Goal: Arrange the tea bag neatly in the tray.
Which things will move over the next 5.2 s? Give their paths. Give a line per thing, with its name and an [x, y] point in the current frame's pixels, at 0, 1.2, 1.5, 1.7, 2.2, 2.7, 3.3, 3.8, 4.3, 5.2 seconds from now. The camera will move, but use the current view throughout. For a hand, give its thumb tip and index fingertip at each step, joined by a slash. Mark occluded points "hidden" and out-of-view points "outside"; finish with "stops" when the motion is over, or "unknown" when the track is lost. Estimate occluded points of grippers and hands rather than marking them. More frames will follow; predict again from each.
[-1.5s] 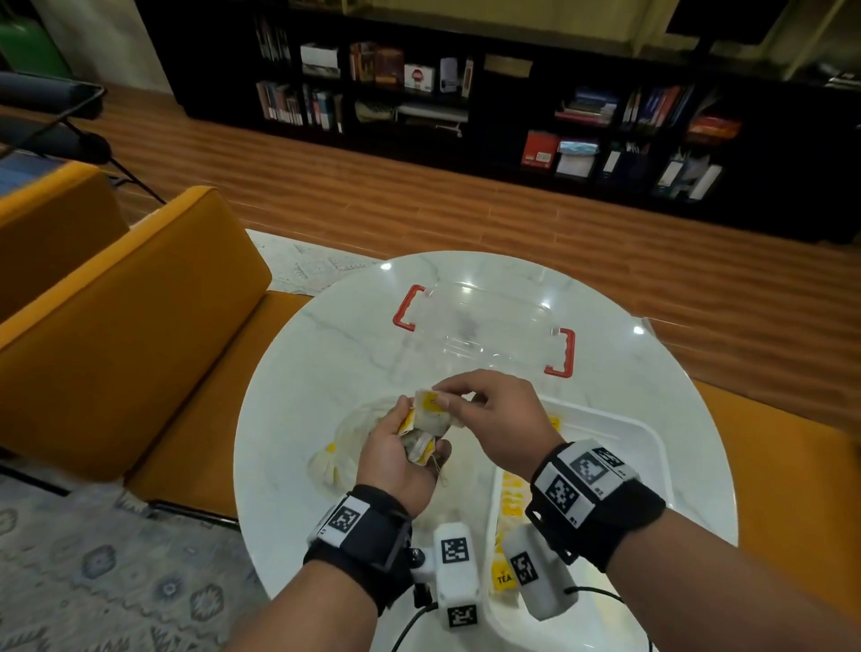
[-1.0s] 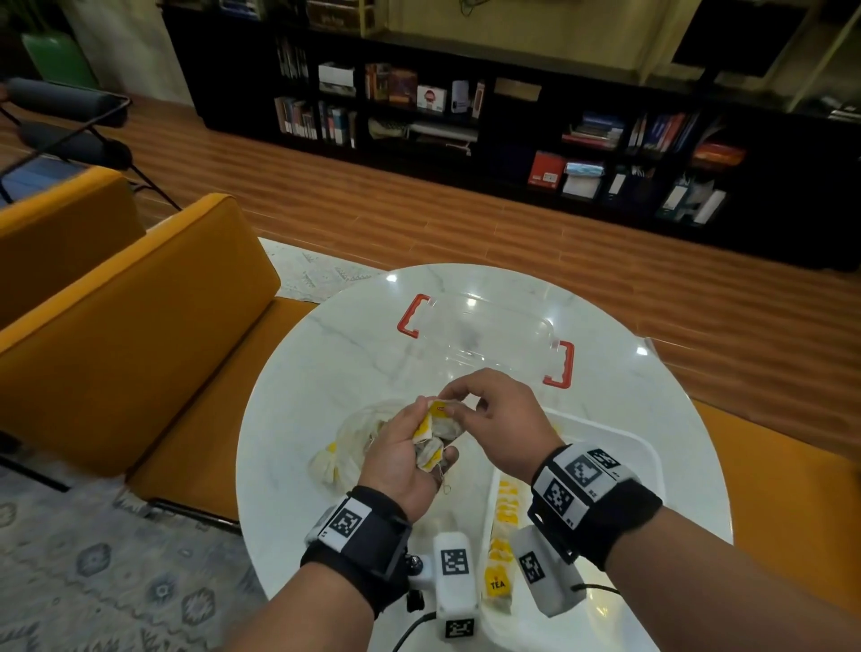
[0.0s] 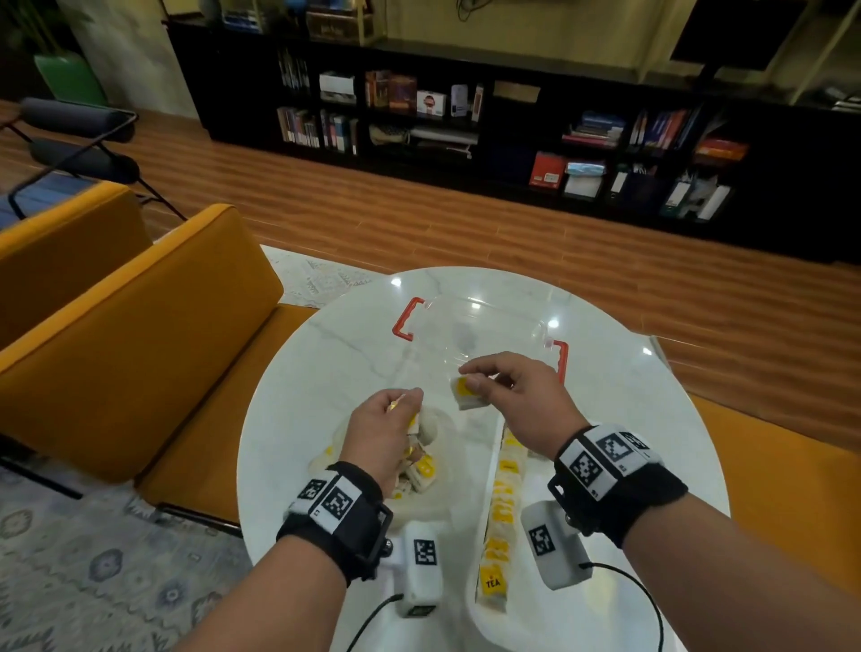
yellow-tagged tea bag: [467, 391] [551, 454] [545, 448] [544, 444] [545, 440] stops
yellow-tagged tea bag: hidden hidden hidden hidden [418, 421] [429, 416] [469, 397] [477, 390] [501, 389] [541, 457]
handful of tea bags: [412, 428] [427, 433] [422, 431] [420, 432] [422, 446] [429, 448] hidden hidden hidden [428, 421]
left hand: [417, 387]/[422, 399] [451, 429]/[454, 433] [446, 427]/[448, 430] [444, 427]/[446, 432] [403, 385]/[440, 409] [410, 379]/[448, 405] [420, 372]/[421, 413] [476, 391]/[478, 401] [493, 402]/[486, 407] [448, 424]/[447, 427]
right hand: [469, 376]/[462, 370] [556, 454]/[560, 455] [552, 447]/[555, 450] [547, 444]/[549, 448] [461, 412]/[465, 416] [439, 432]/[428, 411] [469, 378]/[460, 371] [484, 360]/[492, 350] [509, 385]/[506, 394] [549, 456]/[551, 458]

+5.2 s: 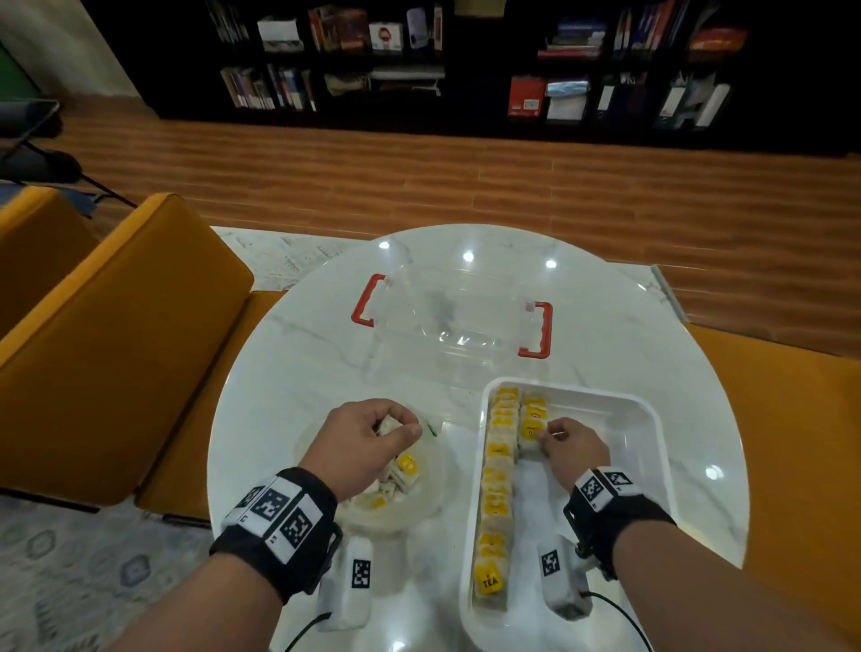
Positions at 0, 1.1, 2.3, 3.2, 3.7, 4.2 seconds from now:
green-tagged tea bag: hidden hidden [478, 277] [496, 375] [518, 356] [535, 401]
handful of tea bags: [390, 426] [377, 412] hidden hidden hidden hidden
left hand: [414, 425]/[413, 430] [396, 330]/[413, 395] [466, 386]/[456, 357] [480, 345]/[491, 373] [511, 363]/[519, 360] [523, 391]/[525, 389]
right hand: [541, 431]/[544, 431] [419, 418]/[403, 391] [485, 269]/[460, 291] [501, 359]/[508, 364] [522, 366]/[523, 375] [546, 398]/[546, 405]

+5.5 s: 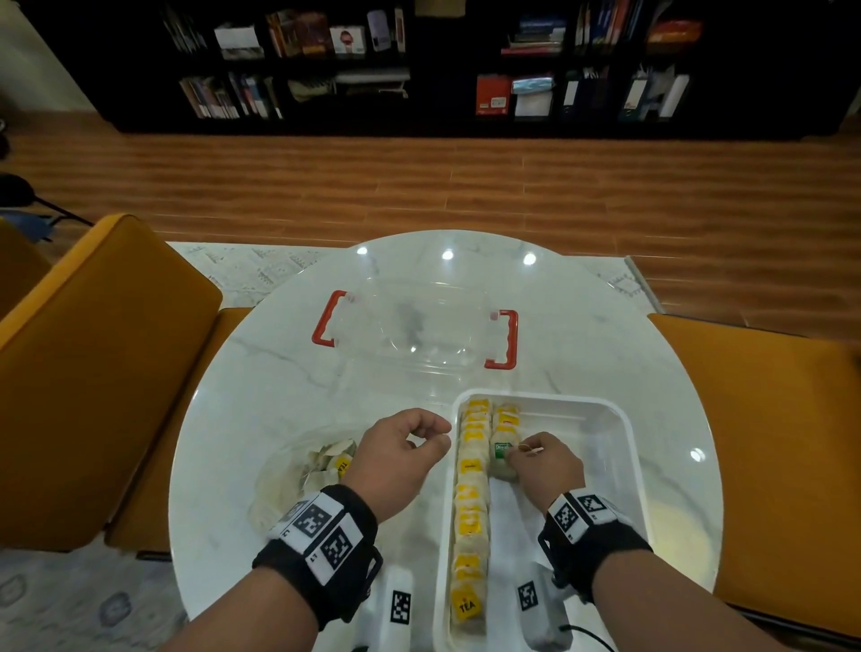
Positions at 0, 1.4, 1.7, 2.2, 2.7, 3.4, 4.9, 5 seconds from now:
yellow-tagged tea bag: hidden [416, 412] [429, 414] [460, 394] [456, 389] [508, 462] hidden hidden
handful of tea bags: hidden [399, 423] [429, 444] hidden hidden hidden hidden hidden
left hand: [444, 434]/[448, 431] [367, 361]/[417, 382] [398, 373]/[447, 398] [476, 413]/[470, 391] [474, 408]/[478, 424] [467, 457]/[461, 467] [332, 353]/[394, 356] [327, 356]/[384, 360]
right hand: [511, 450]/[521, 448] [418, 437]/[433, 421] [432, 412]/[432, 416] [461, 400]/[449, 394] [468, 396]/[465, 365] [519, 464]/[522, 467] [417, 461]/[412, 455] [429, 455]/[426, 480]

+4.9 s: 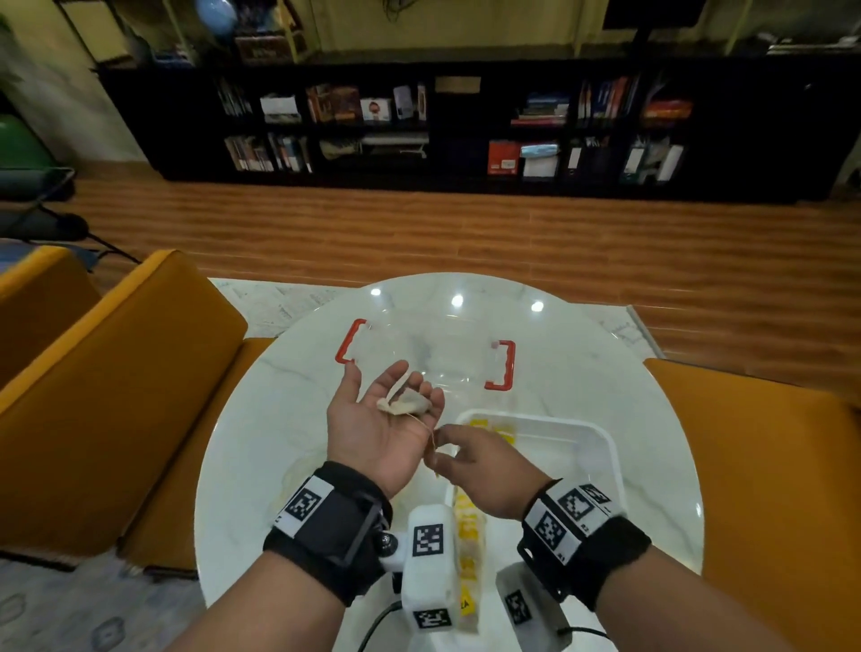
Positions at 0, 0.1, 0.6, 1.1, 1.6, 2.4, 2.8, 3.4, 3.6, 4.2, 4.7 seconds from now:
yellow-tagged tea bag: [406, 402] [400, 405] [461, 450] [474, 430] [483, 409] [508, 463] [499, 488] [499, 481] stops
clear plastic bag of tea bags: [301, 479] [301, 479] [301, 479] [301, 479] [301, 479] [301, 479] [301, 479] [301, 479] [301, 479] [301, 479] [356, 505]
left hand: [360, 358]/[409, 364] [355, 361]/[401, 367] [460, 427]/[474, 417] [465, 406]/[475, 418] [475, 399]/[490, 405] [466, 450]/[464, 455] [462, 472]/[449, 465] [459, 475]/[447, 468] [459, 475]/[447, 468] [455, 430]/[451, 427] [320, 481]/[327, 475]
right hand: [423, 454]/[419, 450] [434, 449]/[431, 469] [467, 378]/[466, 404] [500, 355]/[478, 365] [490, 396]/[489, 386] [518, 464]/[519, 465] [504, 486]/[506, 488] [508, 476]/[515, 464] [507, 472]/[504, 455] [511, 461]/[524, 445] [451, 492]/[443, 472]

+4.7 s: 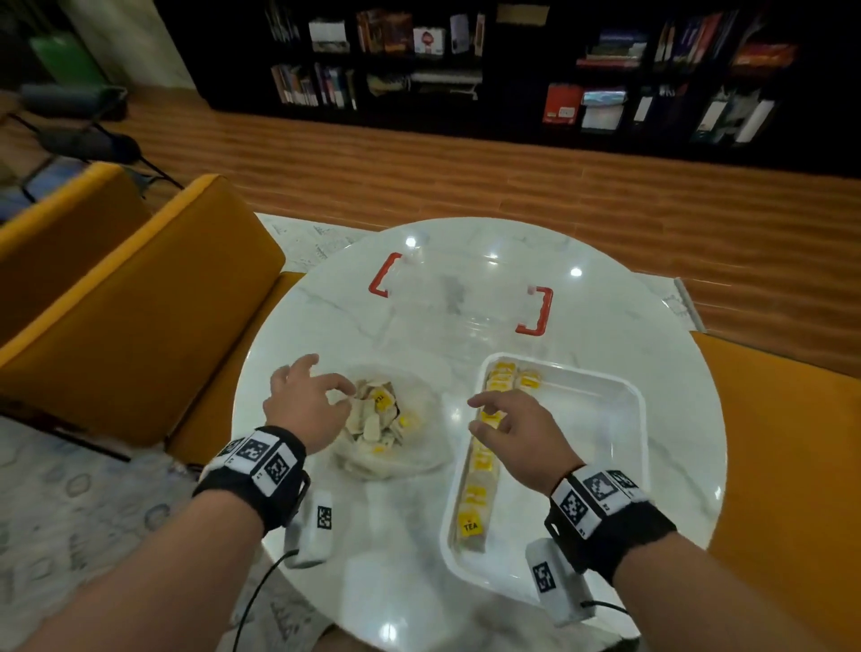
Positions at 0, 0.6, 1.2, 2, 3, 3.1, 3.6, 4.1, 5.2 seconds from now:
yellow-tagged tea bag: hidden hidden hidden hidden [348, 414] [344, 415] [347, 402] [352, 353] [531, 433]
clear plastic bag of tea bags: [379, 421] [349, 404] [357, 415] [360, 424] [343, 407] stops
left hand: [346, 398]/[353, 394] [312, 426]/[305, 360] [341, 406]/[354, 394] [339, 435]/[340, 435] [336, 407]/[354, 385] [333, 402]/[367, 379] [346, 367]/[360, 376] [338, 342]/[350, 364] [463, 399]/[455, 404]
right hand: [471, 422]/[465, 403] [380, 419]/[381, 379] [388, 442]/[374, 373] [397, 449]/[379, 386] [349, 400]/[347, 380] [347, 399]/[343, 379] [346, 399]/[352, 392] [357, 349]/[355, 346] [537, 428]/[539, 433]

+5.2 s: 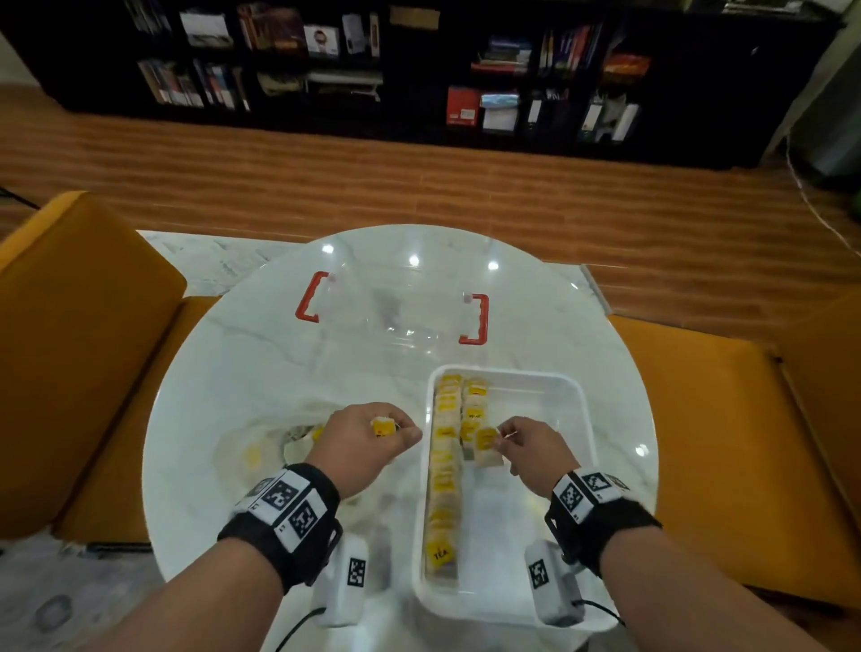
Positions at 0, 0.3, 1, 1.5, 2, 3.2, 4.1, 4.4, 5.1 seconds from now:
yellow-tagged tea bag: [383, 428] [373, 431] [378, 436] [401, 424] [425, 395] [476, 455] [471, 451] [474, 451] [484, 450]
handful of tea bags: hidden hidden hidden [406, 454] [418, 449] hidden hidden [405, 445] [414, 414]
left hand: [418, 426]/[410, 432] [407, 429]/[399, 437] [413, 435]/[405, 442] [370, 365]/[436, 415] [374, 368]/[435, 421] [447, 440]/[437, 438] [436, 427]/[433, 435] [416, 406]/[423, 408] [456, 410]/[449, 404]
right hand: [492, 438]/[496, 443] [484, 441]/[486, 441] [473, 440]/[490, 445] [419, 401]/[417, 392] [428, 387]/[428, 389] [483, 455]/[487, 454] [474, 439]/[485, 440] [452, 433]/[440, 398] [463, 407]/[459, 406]

